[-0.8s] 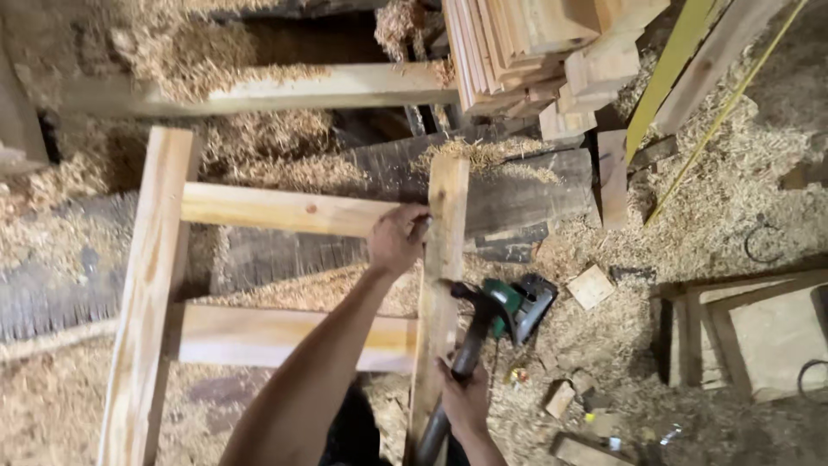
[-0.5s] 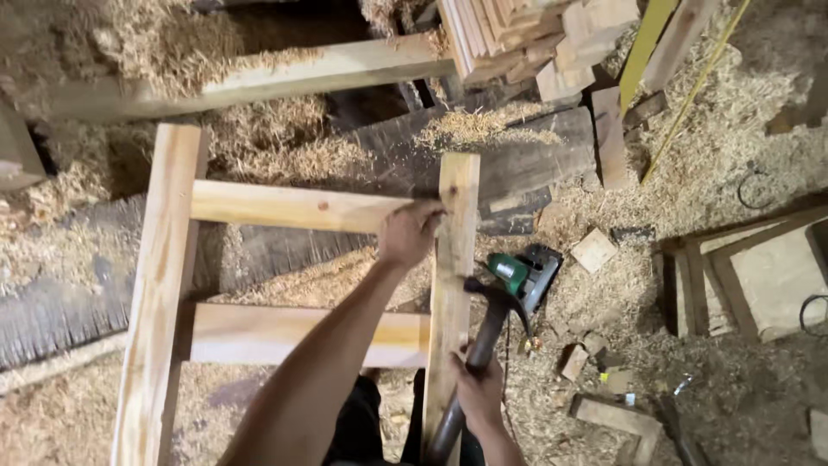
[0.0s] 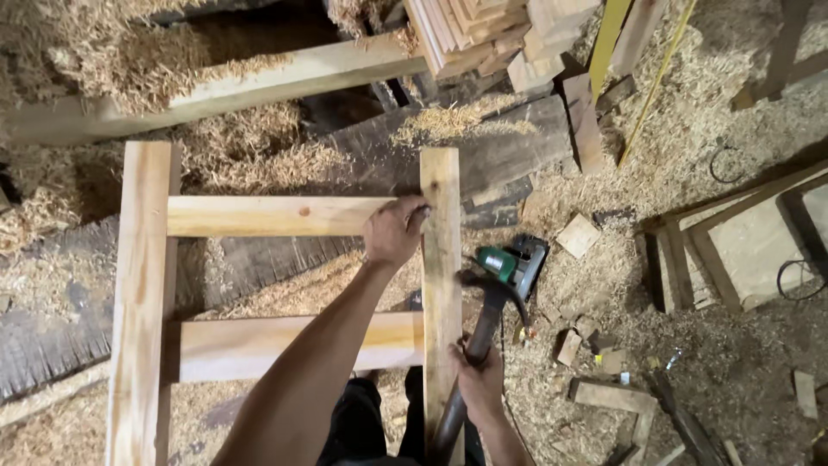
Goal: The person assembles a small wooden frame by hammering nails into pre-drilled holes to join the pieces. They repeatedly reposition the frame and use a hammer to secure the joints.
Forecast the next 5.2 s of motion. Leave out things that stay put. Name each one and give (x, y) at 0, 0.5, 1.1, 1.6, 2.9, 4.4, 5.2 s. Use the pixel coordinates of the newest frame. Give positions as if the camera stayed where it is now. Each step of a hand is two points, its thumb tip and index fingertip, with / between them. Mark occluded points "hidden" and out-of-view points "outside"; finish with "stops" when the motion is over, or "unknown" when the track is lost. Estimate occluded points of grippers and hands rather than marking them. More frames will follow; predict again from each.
claw hammer with dark handle: (480, 343) (491, 339) (498, 348) (507, 342) (529, 260) (494, 313) (521, 291)
small metal nail: (426, 210) (431, 206) (440, 197) (449, 199) (450, 210) (445, 219) hidden
left hand: (421, 211)/(427, 206) (434, 208)/(437, 203) (438, 202)/(444, 197) (443, 198)/(449, 195) (448, 205)/(457, 206) (437, 194)/(418, 191) (451, 186)/(467, 170)
right hand: (453, 347)/(458, 343) (464, 338)/(469, 334) (471, 344)/(481, 348) (487, 334)/(491, 334) (510, 282)/(503, 276) (476, 301)/(482, 304) (513, 269)/(505, 278)

